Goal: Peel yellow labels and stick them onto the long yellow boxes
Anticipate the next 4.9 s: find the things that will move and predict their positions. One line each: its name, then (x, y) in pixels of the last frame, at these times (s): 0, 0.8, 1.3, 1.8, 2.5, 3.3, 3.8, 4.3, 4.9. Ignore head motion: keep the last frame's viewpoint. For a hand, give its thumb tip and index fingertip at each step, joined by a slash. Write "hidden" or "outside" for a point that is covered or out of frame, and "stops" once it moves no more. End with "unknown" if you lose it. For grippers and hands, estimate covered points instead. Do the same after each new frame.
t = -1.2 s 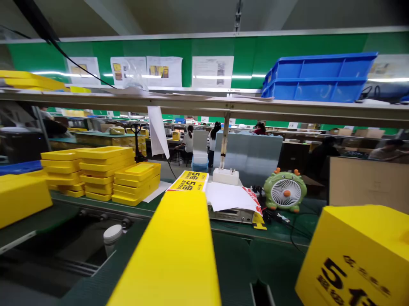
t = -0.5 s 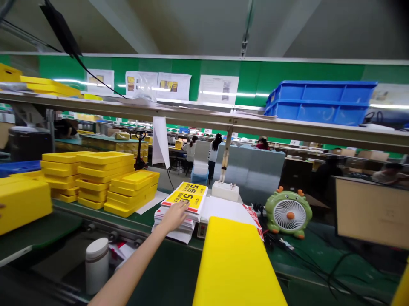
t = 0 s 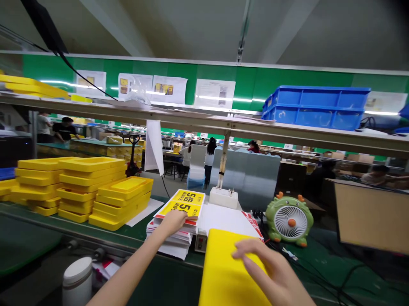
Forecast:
yellow printed label: (183, 209) (178, 212) (181, 210) (182, 206) (158, 193) (279, 258) outside (264, 300) (261, 293)
yellow printed label: (190, 197) (188, 198) (191, 197) (190, 194) (190, 195) (202, 217) stops
white backing sheet with red stripe: (185, 205) (183, 206) (186, 204) (186, 203) (195, 204) (204, 231) stops
left hand: (190, 220)/(186, 220) (197, 215)/(196, 212) (199, 208)/(193, 215) (198, 207)/(195, 209) (139, 179)/(142, 180) (236, 287)/(214, 213) outside/(214, 262) outside/(214, 265) outside/(214, 267)
right hand: (231, 243)/(225, 247) (196, 210)/(195, 213) (196, 208)/(196, 211) (197, 207)/(196, 209) (209, 208)/(210, 213) (286, 304)/(266, 283) outside outside outside

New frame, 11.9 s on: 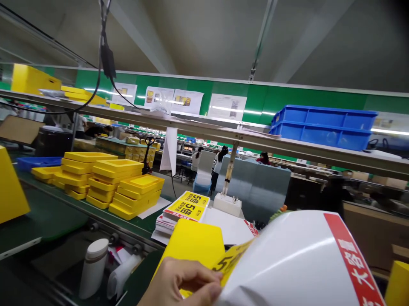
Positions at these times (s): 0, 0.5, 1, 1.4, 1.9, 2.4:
yellow printed label: (229, 262) (144, 193) (138, 167) (222, 245) (201, 262) (200, 259)
white backing sheet with red stripe: (300, 263) (258, 226) (240, 234) stops
left hand: (221, 286)/(224, 287) (118, 190)/(121, 193) (163, 250)/(170, 240) (190, 268)/(184, 220) (181, 268)/(177, 250) (182, 266)/(175, 251)

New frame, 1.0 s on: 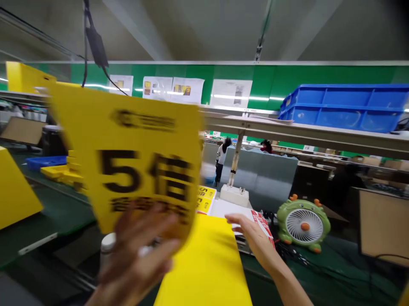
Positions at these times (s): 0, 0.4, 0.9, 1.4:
yellow printed label: (137, 162) (238, 243) (214, 260) (213, 255)
left hand: (173, 251)/(180, 241) (206, 273)/(194, 219) (194, 267)/(187, 246) (194, 264)/(186, 247)
right hand: (238, 219)/(231, 219) (258, 246)/(245, 229) (231, 273)/(221, 262) (228, 268)/(220, 257)

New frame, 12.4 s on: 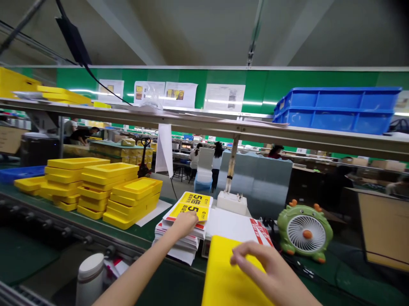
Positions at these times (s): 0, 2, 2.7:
yellow printed label: (190, 212) (152, 202) (263, 283)
white backing sheet with red stripe: (192, 208) hidden (200, 221)
left hand: (198, 224)/(195, 223) (138, 187)/(140, 187) (223, 298)/(203, 234)

